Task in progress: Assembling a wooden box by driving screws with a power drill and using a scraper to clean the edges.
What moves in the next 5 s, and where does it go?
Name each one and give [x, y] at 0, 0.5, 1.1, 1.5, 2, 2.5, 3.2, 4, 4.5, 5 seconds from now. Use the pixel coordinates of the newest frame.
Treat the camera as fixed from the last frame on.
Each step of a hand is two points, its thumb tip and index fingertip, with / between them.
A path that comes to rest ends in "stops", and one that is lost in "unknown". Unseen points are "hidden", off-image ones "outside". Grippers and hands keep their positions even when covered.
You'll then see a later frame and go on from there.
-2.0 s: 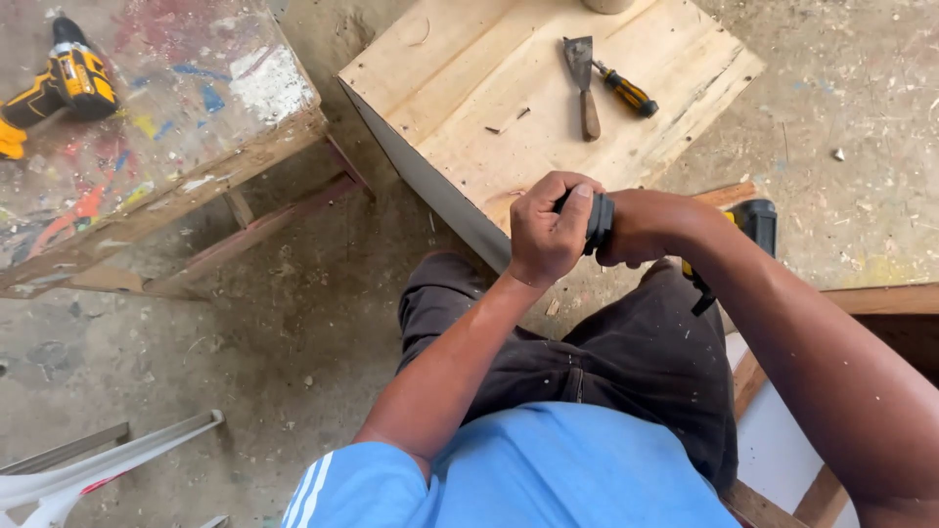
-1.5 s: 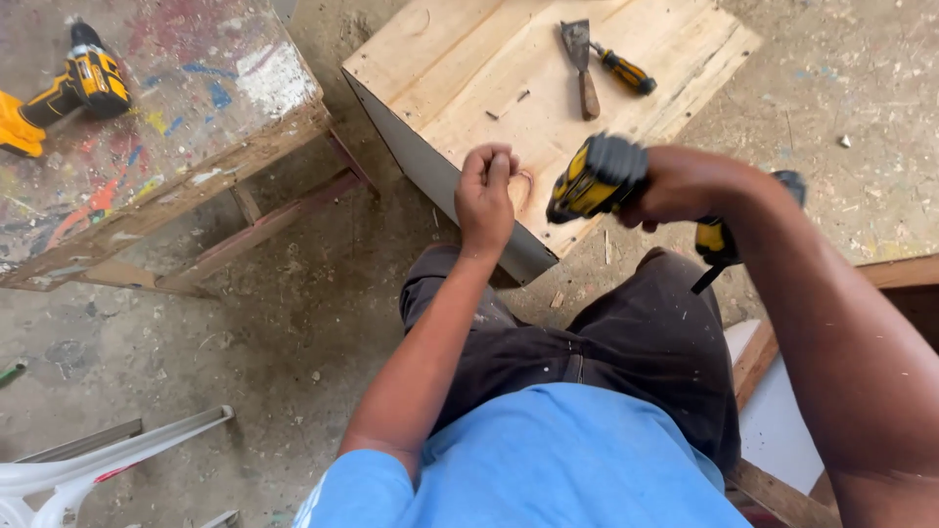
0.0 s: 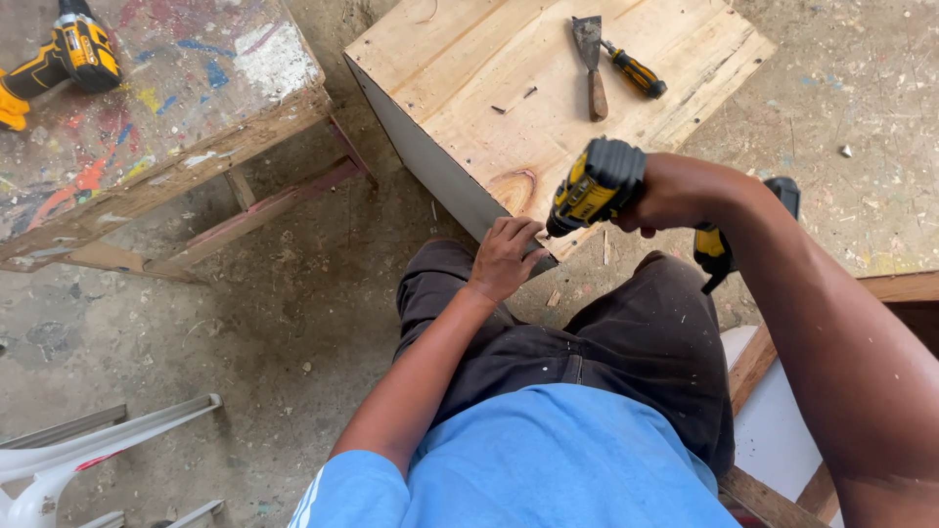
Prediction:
yellow and black cordless drill with black battery and strap: [660, 208] [677, 196] [680, 197] [751, 130] outside outside [506, 32] stops
screwdriver with yellow and black handle: [629, 66] [629, 66] [629, 66] [629, 66] [629, 66] [629, 66] [711, 108] [581, 209] [564, 214] [554, 220]
left hand: [545, 249]/[541, 226] [592, 185]/[603, 173] [579, 165]/[593, 164] [552, 209]/[531, 211] [554, 243]/[546, 241] [558, 246]/[548, 240] [549, 234]/[551, 226] [541, 229]/[550, 223] [542, 231]/[549, 227] [550, 246]/[556, 218]
right hand: [621, 225]/[612, 216] [611, 244]/[611, 229] [607, 236]/[610, 225] [693, 147]/[693, 113] [515, 54]/outside [514, 17]/outside [717, 103]/[742, 85] [582, 198]/[594, 185] [576, 215]/[554, 200] [569, 225]/[549, 213]

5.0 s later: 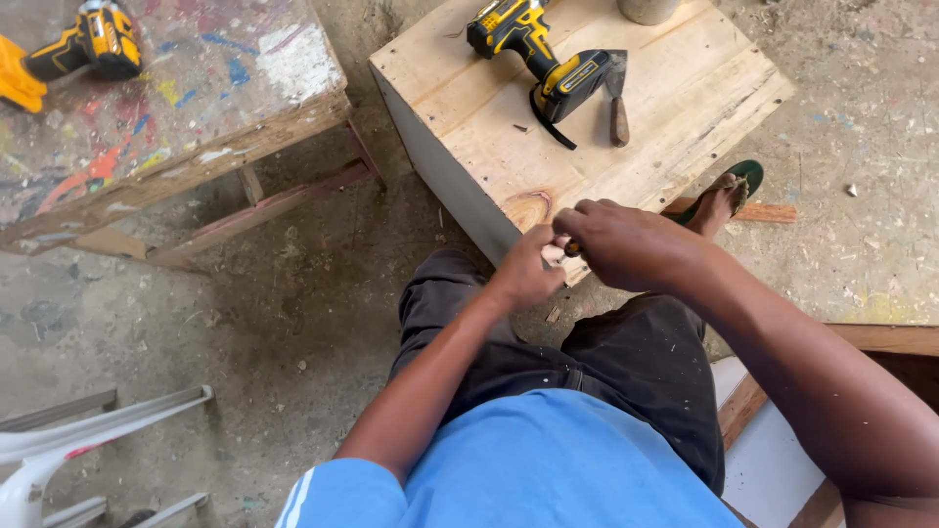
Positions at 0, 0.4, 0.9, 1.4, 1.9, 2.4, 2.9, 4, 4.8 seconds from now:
screwdriver with yellow and black handle: [571, 246] [586, 249] [587, 245] [581, 238] [589, 251] [579, 253] [594, 247] [592, 247] [698, 199]
left hand: [562, 269]/[570, 242] [624, 279]/[615, 266] [604, 264]/[596, 258] [591, 253]/[587, 246] [604, 258]/[609, 235] [591, 264]/[598, 238] [618, 248]/[583, 260] [608, 257]/[601, 258] [571, 258]/[547, 224]
right hand: [588, 254]/[567, 240] [601, 263]/[596, 246] [605, 249]/[611, 244] [570, 258]/[599, 238] [617, 242]/[627, 251] [586, 255]/[603, 249] [548, 128]/outside [606, 241]/[624, 250] [727, 196]/[737, 189]

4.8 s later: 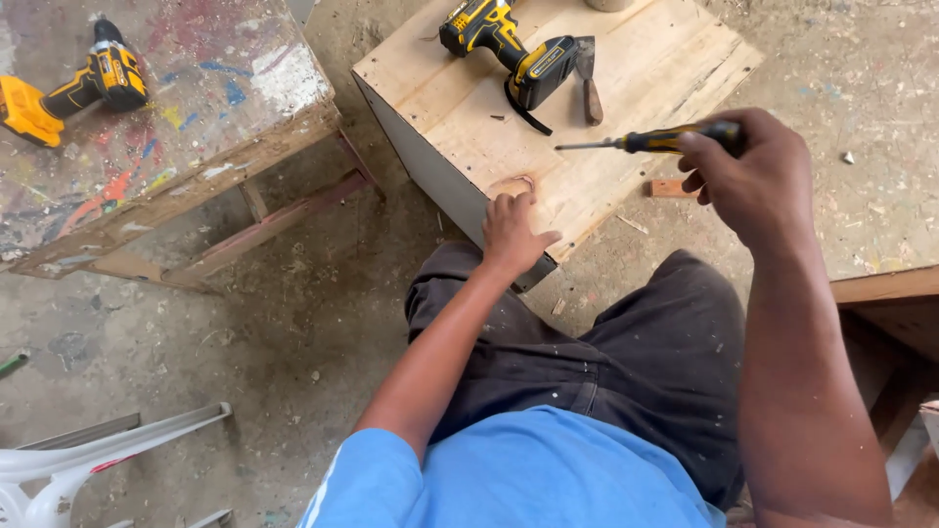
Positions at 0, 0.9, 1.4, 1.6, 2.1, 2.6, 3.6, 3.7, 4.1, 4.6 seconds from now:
screwdriver with yellow and black handle: [653, 141] [654, 170] [637, 104] [684, 130] [619, 203] [618, 207] [616, 219] [622, 221] [589, 232] [587, 221]
left hand: [559, 235]/[534, 204] [548, 250]/[543, 245] [547, 245]/[547, 239] [546, 225]/[554, 216] [586, 238]/[600, 233] [590, 240]/[600, 235] [581, 245]/[594, 238] [584, 246]/[597, 236] [587, 252]/[603, 240] [594, 248]/[591, 235]
right hand: [685, 139]/[695, 133] [668, 195]/[674, 191] [640, 124]/[656, 117] [712, 117]/[727, 106] [622, 184]/[638, 162] [612, 199]/[620, 178] [588, 209]/[626, 211] [602, 211]/[636, 218] [610, 247]/[591, 237] [606, 240]/[593, 245]

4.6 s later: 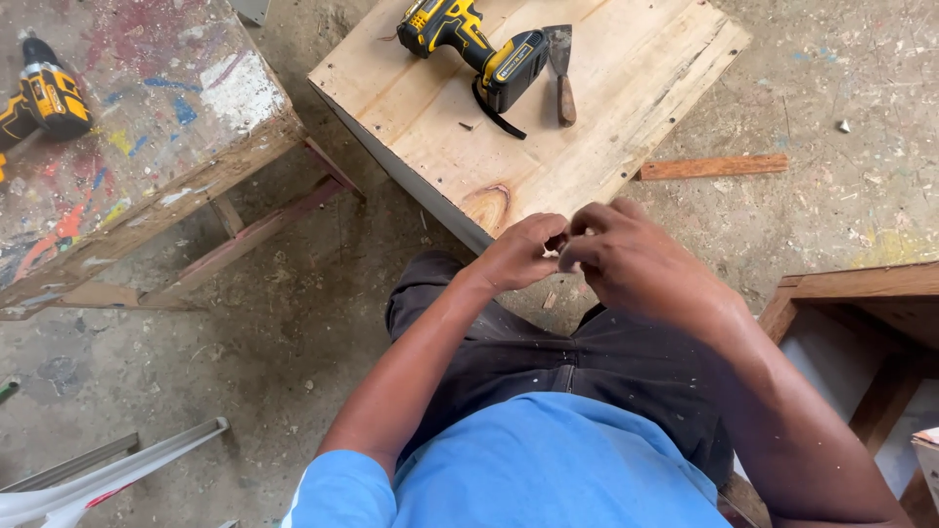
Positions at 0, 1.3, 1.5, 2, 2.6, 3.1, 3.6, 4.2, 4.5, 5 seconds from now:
screwdriver with yellow and black handle: [565, 241] [572, 230] [565, 246] [570, 242] [588, 230] [591, 225] [598, 221] [595, 229] [640, 190] [621, 113]
left hand: [575, 263]/[571, 250] [590, 264]/[571, 248] [581, 261]/[596, 244] [590, 259]/[595, 242] [600, 251]/[593, 234] [599, 256]/[590, 229] [603, 254]/[600, 240] [579, 262]/[576, 210] [560, 255]/[548, 263] [573, 255]/[562, 247]
right hand: [583, 268]/[569, 271] [549, 234]/[578, 226] [597, 259]/[573, 256] [591, 257]/[569, 246] [582, 248]/[572, 227] [560, 237]/[580, 203] [572, 212]/[608, 207] [609, 231]/[601, 219] [690, 184]/[668, 179] [633, 129]/[649, 135]

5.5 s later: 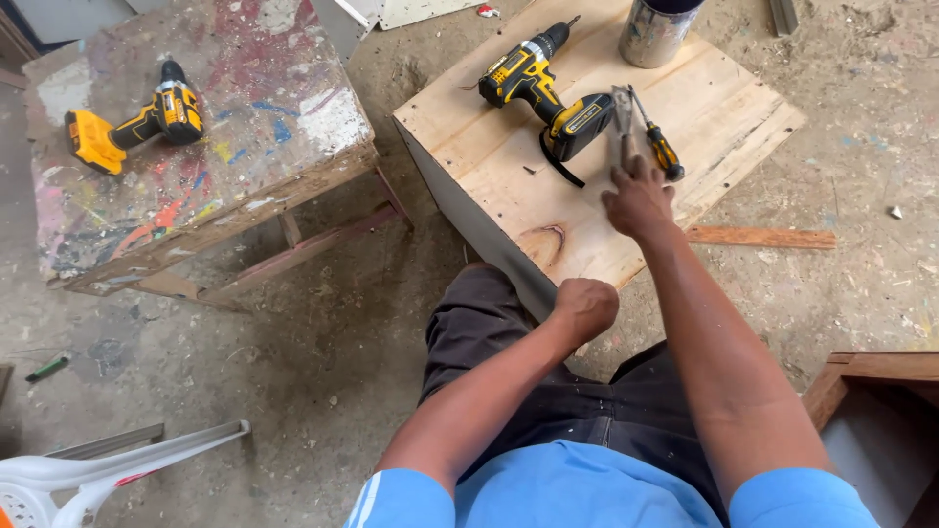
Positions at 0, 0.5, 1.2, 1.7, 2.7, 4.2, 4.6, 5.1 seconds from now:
metal scraper with wooden handle: [627, 132] [734, 174] [656, 318] [625, 333] [592, 325] [571, 269] [603, 311] [628, 266]
left hand: [607, 302]/[602, 308] [589, 298]/[592, 313] [601, 298]/[592, 302] [610, 274]/[602, 280] [620, 284]/[615, 250] [610, 277]/[623, 259] [605, 257]/[620, 243] [594, 245]/[609, 231]
right hand: [600, 194]/[609, 170] [731, 252]/[774, 195] [677, 285]/[662, 298] [649, 296]/[649, 308] [611, 301]/[620, 309] [610, 297]/[619, 298] [615, 302]/[614, 320] [642, 311]/[610, 296]

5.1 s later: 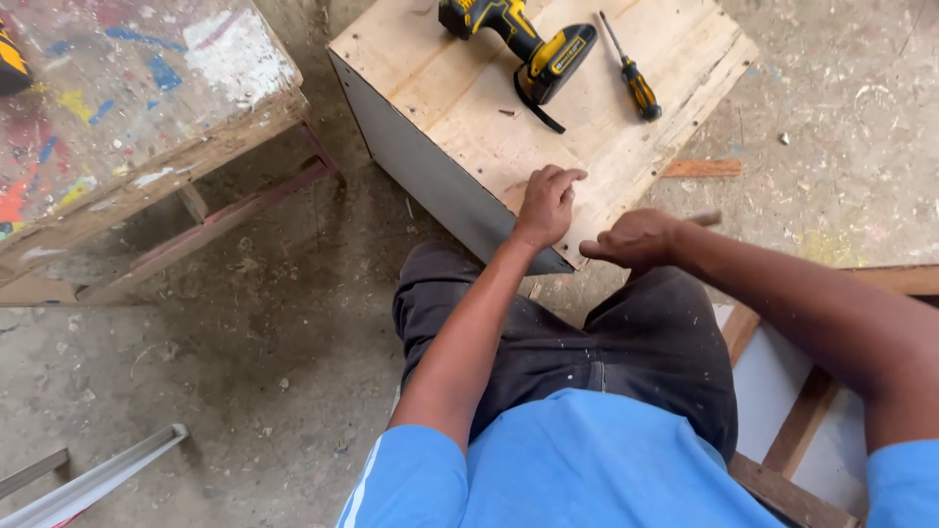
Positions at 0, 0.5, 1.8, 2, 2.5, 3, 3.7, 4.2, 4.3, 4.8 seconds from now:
metal scraper with wooden handle: [653, 235] [612, 278] [655, 274] [604, 253] [657, 230] [641, 292] [621, 298] [602, 248] [654, 256] [661, 233]
left hand: [571, 198]/[586, 183] [570, 202]/[583, 186] [585, 208]/[592, 198] [583, 206]/[591, 196] [578, 205]/[585, 199] [578, 205]/[585, 196] [575, 208]/[580, 201] [573, 200]/[578, 194] [575, 201]/[579, 194] [552, 204]/[561, 191]
right hand: [624, 263]/[592, 250] [601, 248]/[591, 260] [618, 274]/[611, 263] [598, 261]/[603, 262] [614, 257]/[607, 249] [603, 253]/[605, 267] [599, 256]/[600, 274] [598, 237]/[598, 242] [632, 213]/[619, 221] [663, 216]/[663, 205]

